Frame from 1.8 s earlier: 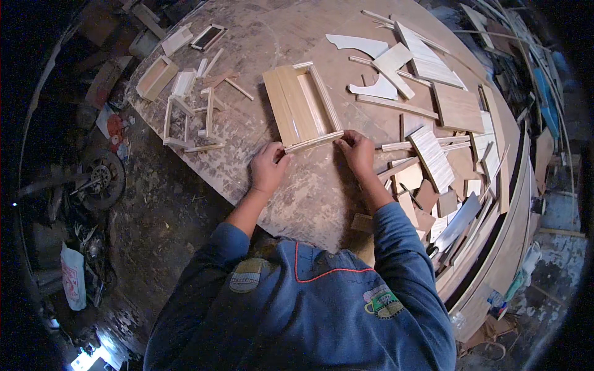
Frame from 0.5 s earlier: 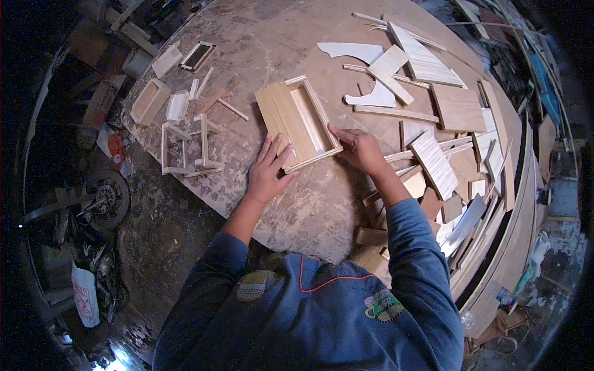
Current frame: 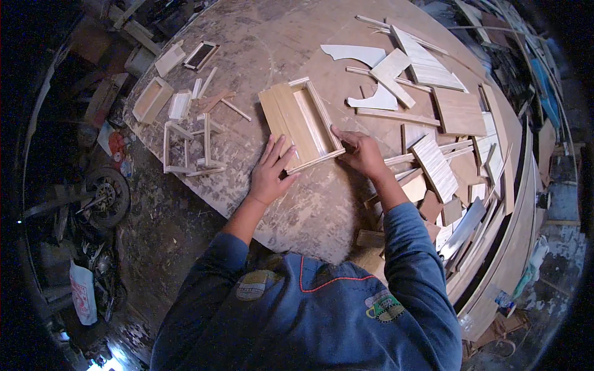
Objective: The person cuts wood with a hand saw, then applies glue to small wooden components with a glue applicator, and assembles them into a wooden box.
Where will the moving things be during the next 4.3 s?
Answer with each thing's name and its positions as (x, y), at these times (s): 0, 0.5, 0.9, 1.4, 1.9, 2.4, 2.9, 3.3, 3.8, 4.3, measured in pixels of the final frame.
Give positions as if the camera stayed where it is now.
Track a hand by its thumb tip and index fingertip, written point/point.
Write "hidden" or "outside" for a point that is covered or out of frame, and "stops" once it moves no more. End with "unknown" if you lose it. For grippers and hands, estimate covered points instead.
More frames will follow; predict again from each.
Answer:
right hand: (342, 156)/(334, 128) (343, 154)/(334, 128) (326, 158)/(311, 126) (323, 165)/(307, 135) (318, 144)/(312, 134) (320, 144)/(314, 134) (318, 146)/(314, 136) (318, 146)/(316, 138) (294, 106)/(286, 89) (281, 109)/(271, 92)

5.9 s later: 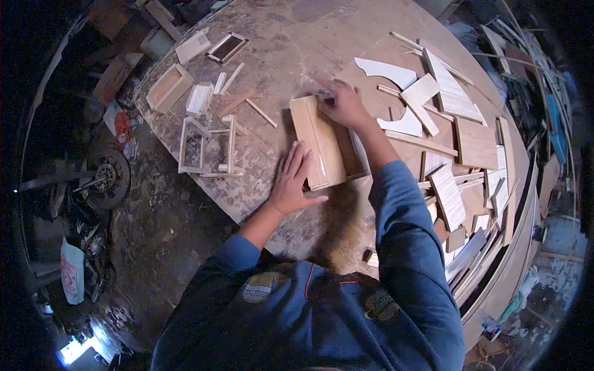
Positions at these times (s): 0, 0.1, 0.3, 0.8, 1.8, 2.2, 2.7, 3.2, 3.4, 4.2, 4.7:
left hand: (323, 190)/(315, 153) (323, 189)/(311, 151) (325, 166)/(321, 132) unknown
right hand: (324, 110)/(319, 90) (326, 105)/(325, 79) (361, 106)/(372, 83) (355, 128)/(364, 110) (363, 137)/(362, 123) (352, 142)/(357, 124) (355, 138)/(360, 121) (360, 136)/(361, 124) (366, 141)/(363, 125) (366, 179)/(365, 142) (367, 158)/(366, 135)

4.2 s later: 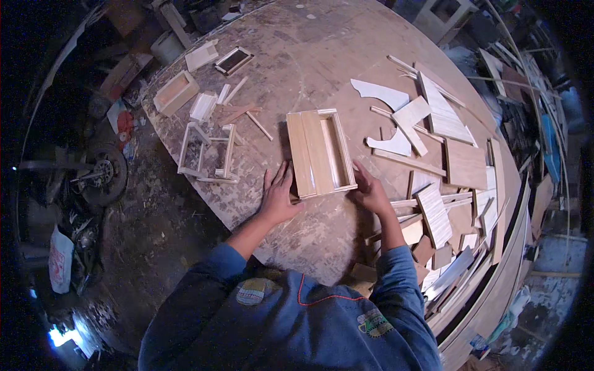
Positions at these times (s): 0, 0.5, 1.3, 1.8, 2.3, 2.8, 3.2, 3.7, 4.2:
left hand: (303, 201)/(288, 162) (309, 199)/(292, 171) (308, 199)/(293, 173) (309, 186)/(289, 159) stops
right hand: (355, 194)/(355, 159) (356, 174)/(357, 152) (330, 174)/(354, 149) (327, 176)/(342, 141) (321, 180)/(339, 145) (319, 180)/(338, 146) (319, 181)/(338, 146) (328, 164)/(338, 137) (329, 166)/(335, 140)

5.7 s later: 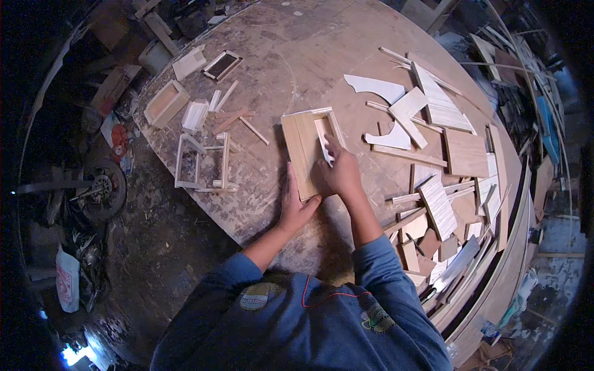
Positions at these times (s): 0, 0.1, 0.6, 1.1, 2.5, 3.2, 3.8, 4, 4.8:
hand saw with black and orange handle: (437, 285) (437, 285) (437, 285) (437, 285) (437, 285) (433, 293) (462, 274) stops
small wooden panel with attached blocks: hidden hidden hidden hidden (400, 324) (400, 324) (400, 324) (401, 319) (405, 300)
narrow striped wooden plank: hidden hidden hidden hidden (392, 270) (392, 270) (395, 266) (395, 266) (409, 281)
left hand: (317, 197)/(288, 164) (317, 196)/(288, 164) (301, 197)/(283, 164) (313, 190)/(294, 154) (323, 266)/(316, 269) (336, 280)/(344, 273) (378, 273)/(394, 257) (379, 275)/(393, 259) (421, 292)/(419, 286)
right hand: (322, 163)/(328, 135) (320, 159)/(325, 131) (314, 138)/(310, 110) (318, 132)/(313, 104) (353, 285)/(352, 283) (375, 323)/(393, 322) (431, 319)/(444, 311) (403, 321)/(409, 317) (412, 301)/(409, 302)

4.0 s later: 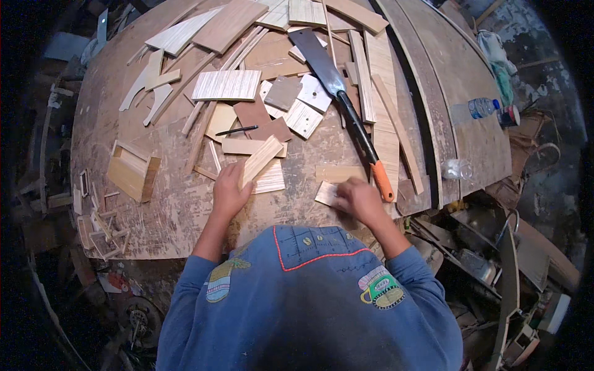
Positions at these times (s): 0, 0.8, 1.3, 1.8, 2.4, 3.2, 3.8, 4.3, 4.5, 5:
hand saw with black and orange handle: (342, 97) (342, 97) (342, 97) (342, 97) (342, 97) (341, 95) (359, 77) (358, 71) stops
small wooden panel with attached blocks: (336, 197) (286, 180) (244, 194) (212, 211) (219, 225) (232, 183) (268, 156) (257, 145) (235, 154) (186, 170)
narrow striped wooden plank: (257, 162) (279, 160) (279, 160) (279, 160) (279, 160) (279, 160) (279, 160) (279, 160) (279, 160) (294, 122)
left hand: (251, 184)/(244, 161) (289, 157)/(296, 153) (243, 176)/(249, 170) (188, 182)/(211, 174) (204, 194)/(224, 192) (240, 178)/(238, 166) (266, 151)/(268, 136) (253, 141)/(255, 129) (231, 151)/(229, 138) (181, 167)/(178, 157)
right hand: (344, 196)/(346, 185) (299, 174)/(304, 177) (285, 176)/(286, 174) (221, 207)/(228, 201) (220, 233)/(221, 219) (375, 168)/(380, 159) (408, 134)/(412, 122) (364, 123)/(364, 120) (327, 138)/(323, 127) (340, 142)/(340, 123)

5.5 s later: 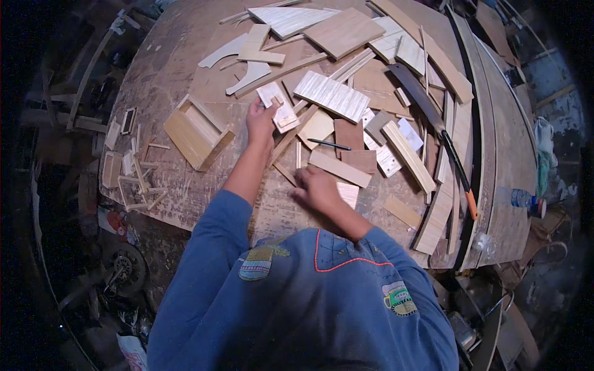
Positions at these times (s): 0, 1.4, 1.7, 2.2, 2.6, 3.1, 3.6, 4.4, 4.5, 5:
small wooden panel with attached blocks: (278, 107) (329, 150) (341, 141) (334, 145) stops
thin pale wooden stick: (299, 162) (295, 207) stops
short thin wooden strip: hidden (405, 123) (397, 138) (336, 169) (202, 155) (181, 123) stops
left hand: (275, 107)/(264, 98) (324, 147)/(327, 129) (344, 141)/(347, 122) (331, 165)/(331, 161) (206, 153)/(202, 147) (175, 128)/(174, 128) (179, 127)/(179, 127) (177, 131)/(174, 126) stops
right hand: (301, 187)/(305, 178) (412, 127)/(413, 127) (400, 138)/(398, 141) (347, 168)/(348, 178) (341, 184)/(340, 177) (343, 199)/(343, 196) (332, 200)/(332, 196) stops

